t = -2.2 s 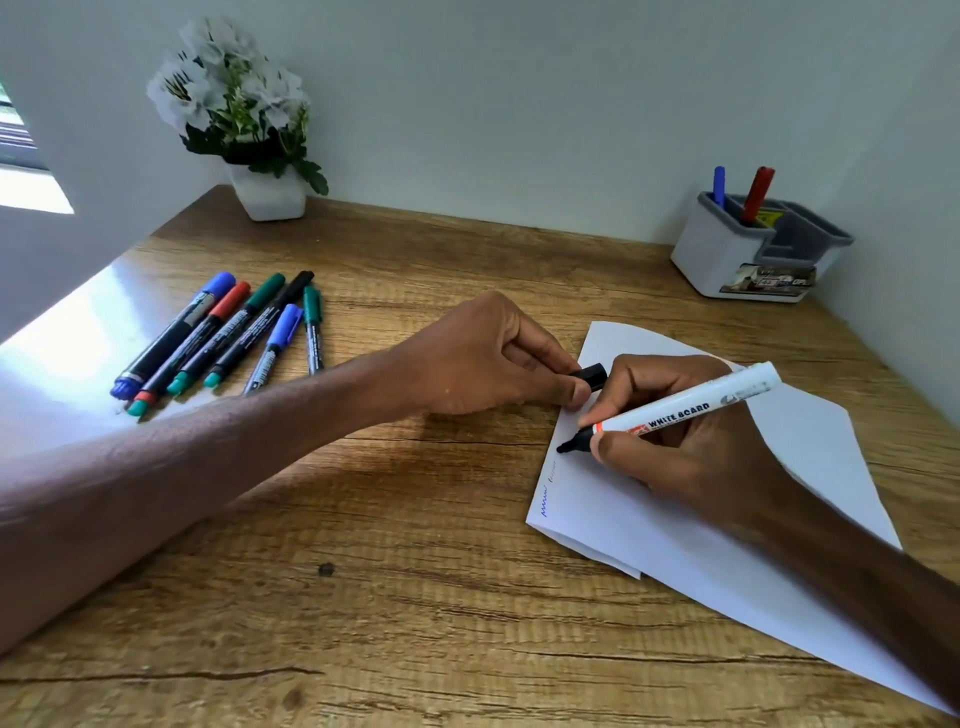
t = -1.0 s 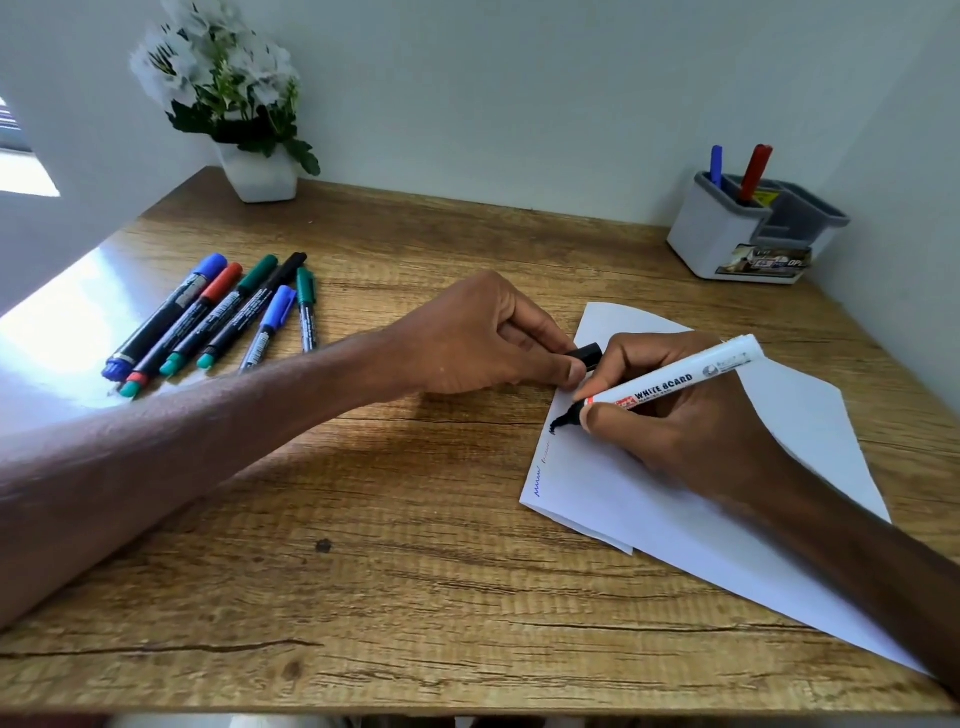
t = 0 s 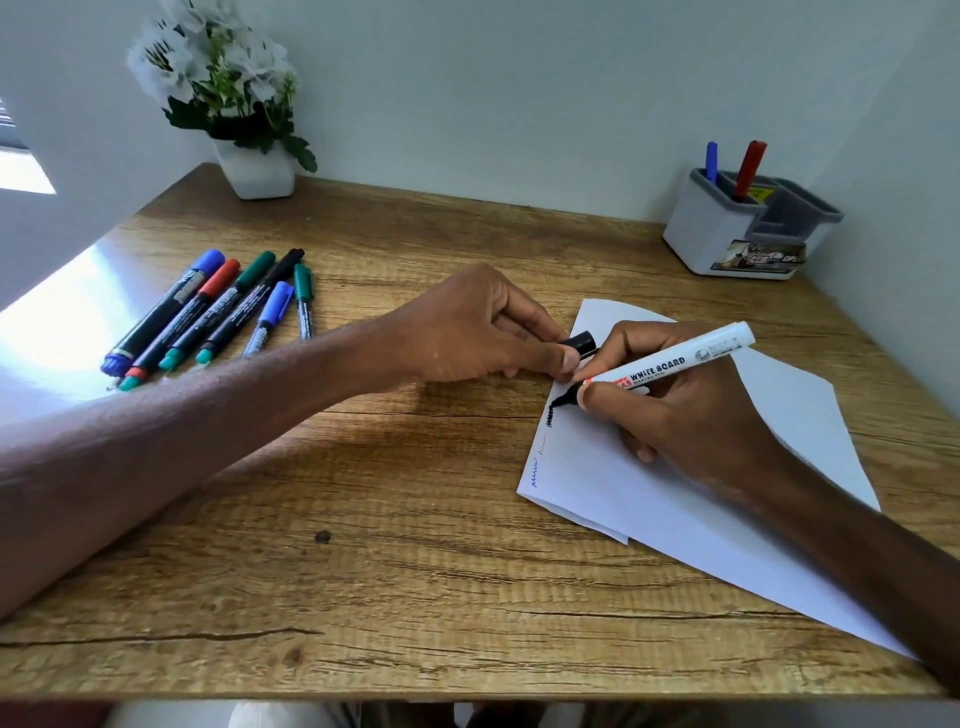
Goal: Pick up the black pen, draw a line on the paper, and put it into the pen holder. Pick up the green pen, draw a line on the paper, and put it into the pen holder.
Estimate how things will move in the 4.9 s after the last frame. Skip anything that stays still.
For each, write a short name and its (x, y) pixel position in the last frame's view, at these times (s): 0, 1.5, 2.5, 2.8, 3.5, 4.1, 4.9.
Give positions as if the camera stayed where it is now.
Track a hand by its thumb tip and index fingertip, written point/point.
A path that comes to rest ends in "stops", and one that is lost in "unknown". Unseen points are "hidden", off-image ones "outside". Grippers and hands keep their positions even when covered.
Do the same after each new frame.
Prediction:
white whiteboard marker: (655, 366) (715, 314) (650, 309) (717, 253) (821, 131) (772, 171) (758, 183)
black marker cap: (581, 345) (606, 307) (590, 266) (724, 195) (865, 72) (795, 126) (769, 166)
left hand: (571, 364)/(564, 354) (584, 314)/(594, 303) (587, 262)/(590, 248) (649, 242)/(648, 235) (617, 337)/(629, 322) (617, 334)/(629, 321) (595, 301)/(613, 302)
right hand: (575, 388)/(586, 394) (645, 309)/(636, 304) (637, 310)/(640, 278) (706, 257)/(716, 233) (806, 139)/(888, 21) (777, 155)/(810, 87) (638, 225)/(641, 217)

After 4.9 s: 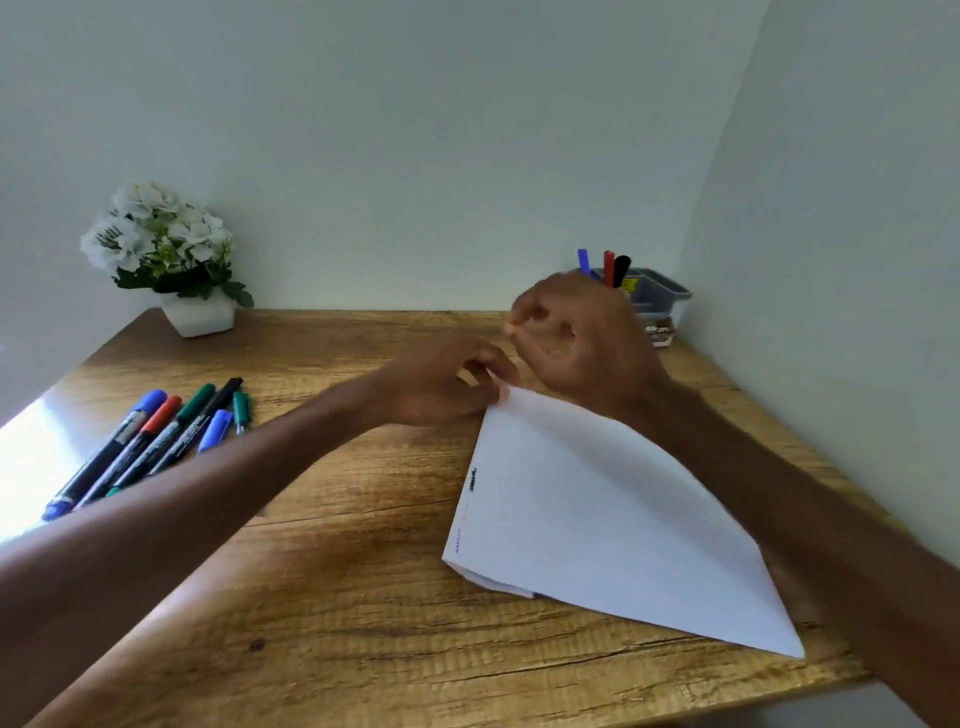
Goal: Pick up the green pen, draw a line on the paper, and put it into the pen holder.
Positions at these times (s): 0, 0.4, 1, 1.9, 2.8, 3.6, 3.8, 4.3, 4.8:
green pen with black barrel: (242, 425) (242, 425) (242, 425) (400, 389) (451, 398) (504, 365) (515, 357) (526, 390) (523, 417)
green pen cap: (240, 407) (240, 407) (240, 407) (382, 384) (417, 397) (403, 397) (403, 396) (401, 400) (410, 403)
white sheet of paper: (600, 510) (600, 510) (600, 510) (600, 510) (600, 510) (546, 507) (548, 510) (543, 503) (533, 502)
left hand: (498, 388)/(515, 387) (357, 370)/(368, 369) (305, 345)/(316, 341) (372, 377)/(374, 377) (410, 403)/(414, 386) (429, 457)/(422, 414) (428, 466)/(414, 414) (442, 494)/(437, 408) (445, 497)/(434, 407)
right hand: (514, 328)/(516, 322) (406, 471)/(404, 467) (260, 427)/(267, 423) (418, 393)/(401, 398) (416, 398)/(416, 398) (466, 357)/(460, 380) (478, 352)/(467, 353) (462, 411)/(452, 405) (468, 454)/(464, 455)

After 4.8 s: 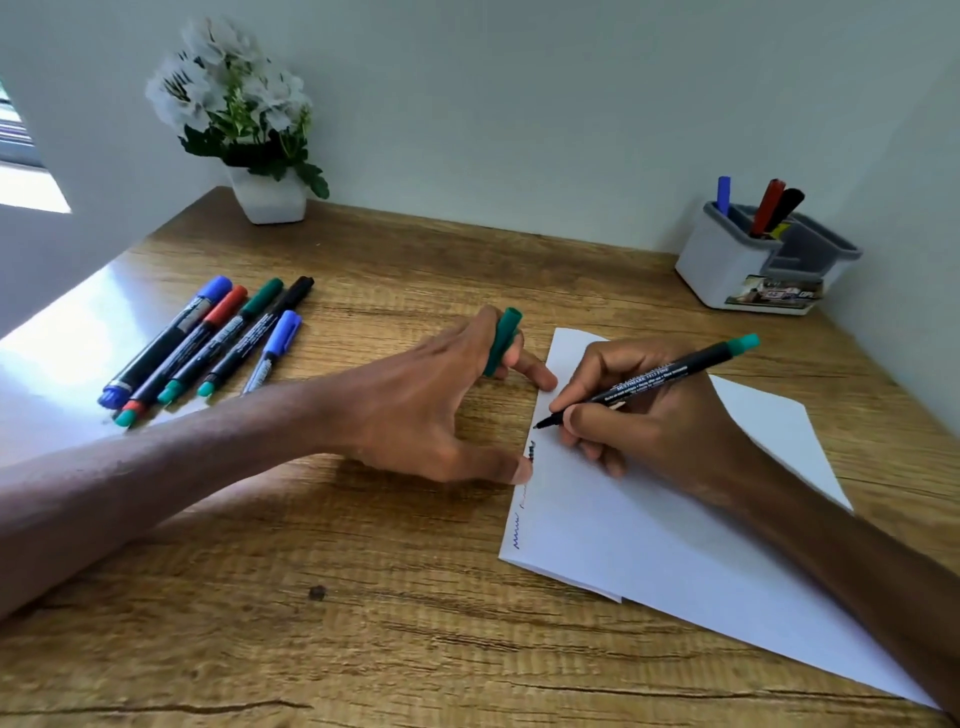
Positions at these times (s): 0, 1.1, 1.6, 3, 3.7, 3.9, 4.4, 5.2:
green pen with black barrel: (648, 381) (648, 387) (649, 384) (647, 374) (690, 345) (684, 350) (669, 363) (617, 348)
green pen cap: (502, 339) (506, 342) (505, 343) (505, 343) (499, 318) (503, 345) (509, 355) (537, 354)
left hand: (535, 460)/(532, 349) (538, 458)/(525, 360) (540, 457)/(522, 361) (536, 456)/(520, 359) (525, 326)/(509, 352) (524, 355)/(512, 364) (524, 360)/(530, 352) (552, 353)/(547, 366)
right hand: (564, 412)/(562, 413) (566, 418)/(561, 421) (568, 413)/(565, 418) (564, 392)/(568, 405) (615, 327)/(597, 321) (627, 337)/(585, 328) (605, 353)/(581, 347) (602, 334)/(575, 340)

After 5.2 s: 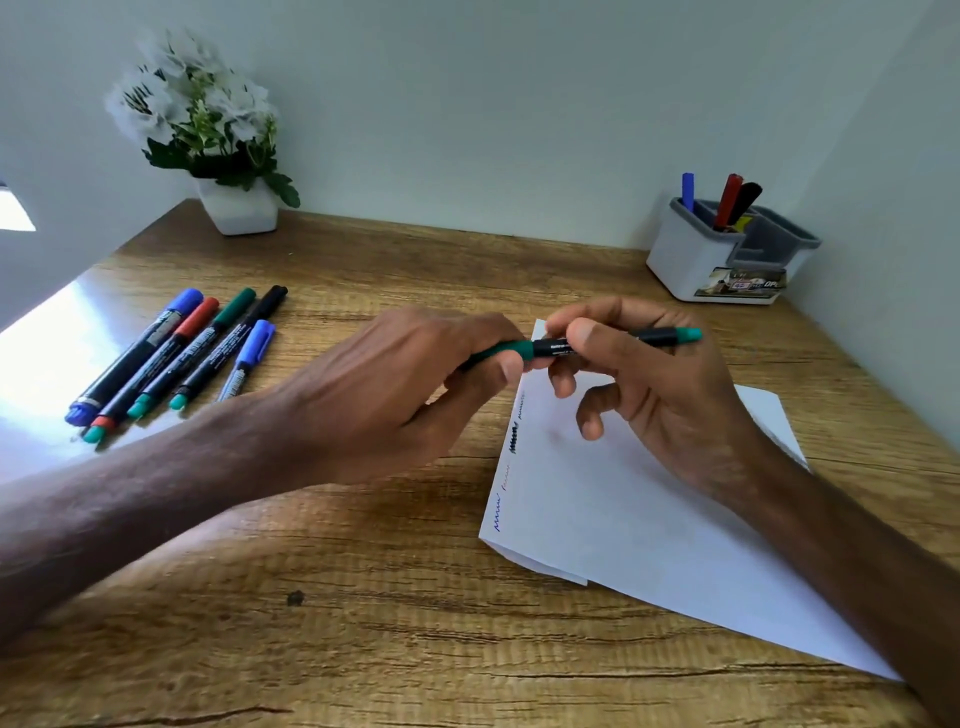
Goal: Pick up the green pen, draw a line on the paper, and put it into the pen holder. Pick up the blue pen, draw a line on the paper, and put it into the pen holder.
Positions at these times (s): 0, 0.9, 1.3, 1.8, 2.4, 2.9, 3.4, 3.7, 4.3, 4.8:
green pen with black barrel: (585, 342) (568, 311) (650, 290) (830, 144) (782, 178) (738, 216) stops
green pen cap: (507, 351) (509, 295) (635, 250) (875, 93) (806, 141) (750, 197) stops
blue pen with black barrel: (235, 378) (235, 378) (235, 378) (235, 378) (235, 378) (235, 378) (235, 378) (235, 378) (235, 378) (276, 401)
blue pen cap: (255, 344) (255, 344) (255, 344) (255, 344) (255, 344) (255, 344) (255, 344) (255, 344) (255, 344) (329, 310)
left hand: (522, 350)/(520, 363) (498, 299)/(507, 297) (620, 248)/(618, 248) (624, 368)/(627, 351) (624, 365)/(627, 347) (625, 367)/(627, 348) (626, 367)/(627, 346) (533, 302)/(546, 290) (371, 246)/(374, 258) (354, 259)/(357, 274)
right hand: (571, 330)/(546, 336) (611, 324)/(593, 300) (650, 288)/(637, 248) (833, 140)/(925, 45) (796, 171)/(836, 104) (732, 230)/(787, 154) (676, 220)/(673, 179) (566, 261)/(555, 256) (326, 378)/(284, 352) (289, 374)/(247, 376)

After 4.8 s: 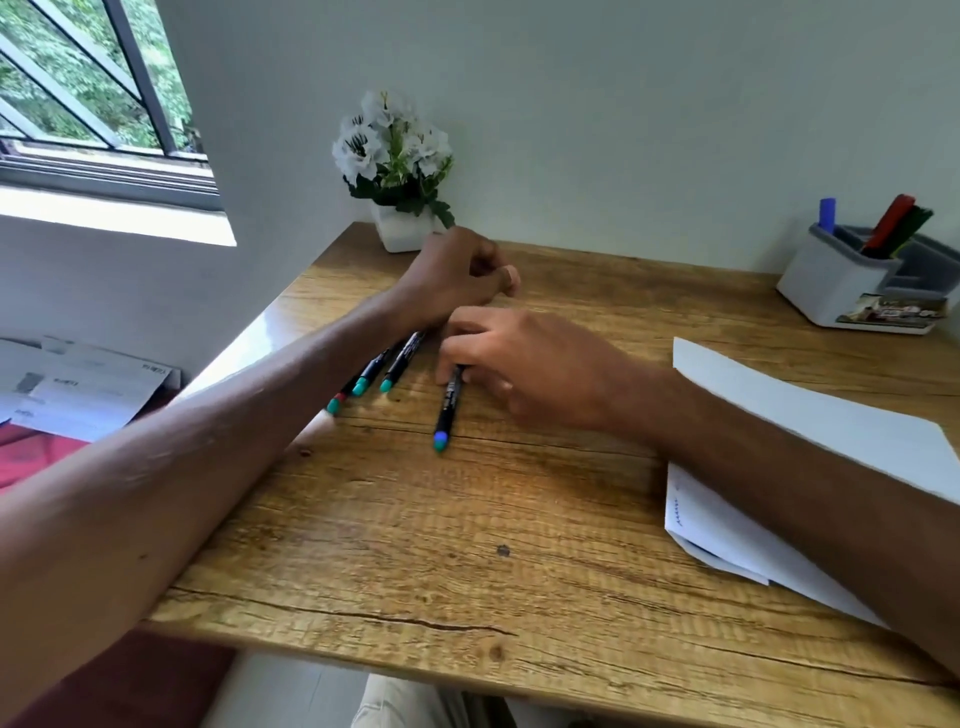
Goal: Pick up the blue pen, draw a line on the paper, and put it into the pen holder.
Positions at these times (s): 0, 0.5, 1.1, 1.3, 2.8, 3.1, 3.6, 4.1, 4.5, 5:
blue pen with black barrel: (451, 393) (595, 266) (691, 316) (700, 334) (751, 323) (732, 333) (806, 331) (855, 342) (802, 414) (798, 401)
blue pen cap: (502, 316) (582, 288) (637, 314) (644, 335) (646, 313) (643, 337) (651, 336) (658, 340) (661, 342) (667, 343)
white sheet of paper: (818, 483) (818, 483) (818, 483) (818, 483) (818, 483) (824, 510) (842, 500) (845, 521) stops
left hand: (512, 276)/(512, 289) (559, 278)/(586, 295) (633, 319)/(622, 302) (643, 346)/(635, 325) (679, 373)/(652, 353) (683, 446)/(648, 370) (712, 472)/(654, 372) (712, 493)/(661, 376) (715, 503)/(668, 377) (718, 500)/(666, 380)
right hand: (469, 371)/(438, 370) (596, 280)/(590, 259) (714, 315)/(703, 293) (688, 341)/(663, 326) (752, 302)/(721, 307) (721, 336)/(708, 309) (735, 304)/(721, 313) (775, 309)/(738, 313) (713, 422)/(699, 409) (704, 426)/(704, 428)

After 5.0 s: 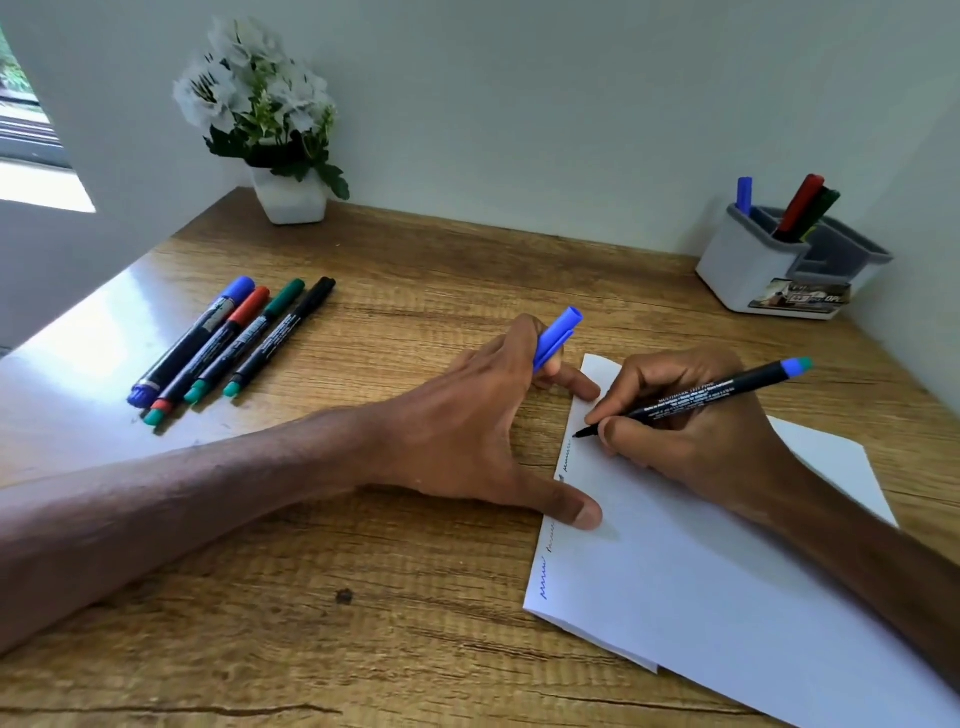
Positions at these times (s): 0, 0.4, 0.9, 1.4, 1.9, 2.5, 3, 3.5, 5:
blue pen with black barrel: (694, 398) (692, 397) (694, 395) (692, 389) (692, 387) (729, 367) (734, 353) (727, 358) (816, 272)
blue pen cap: (557, 336) (557, 338) (561, 340) (562, 339) (562, 340) (553, 330) (555, 327) (557, 345) (846, 211)
left hand: (602, 515)/(555, 378) (603, 513)/(559, 376) (603, 518)/(558, 381) (602, 512)/(555, 379) (602, 515)/(551, 380) (610, 454)/(563, 378) (548, 334)/(556, 370) (555, 354)/(570, 354) (761, 269)/(733, 263)
right hand: (599, 426)/(597, 429) (595, 428)/(596, 430) (603, 419)/(601, 425) (607, 414)/(604, 419) (606, 403)/(605, 416) (630, 372)/(628, 377) (684, 342)/(636, 330) (670, 347)/(635, 338) (806, 262)/(818, 226)

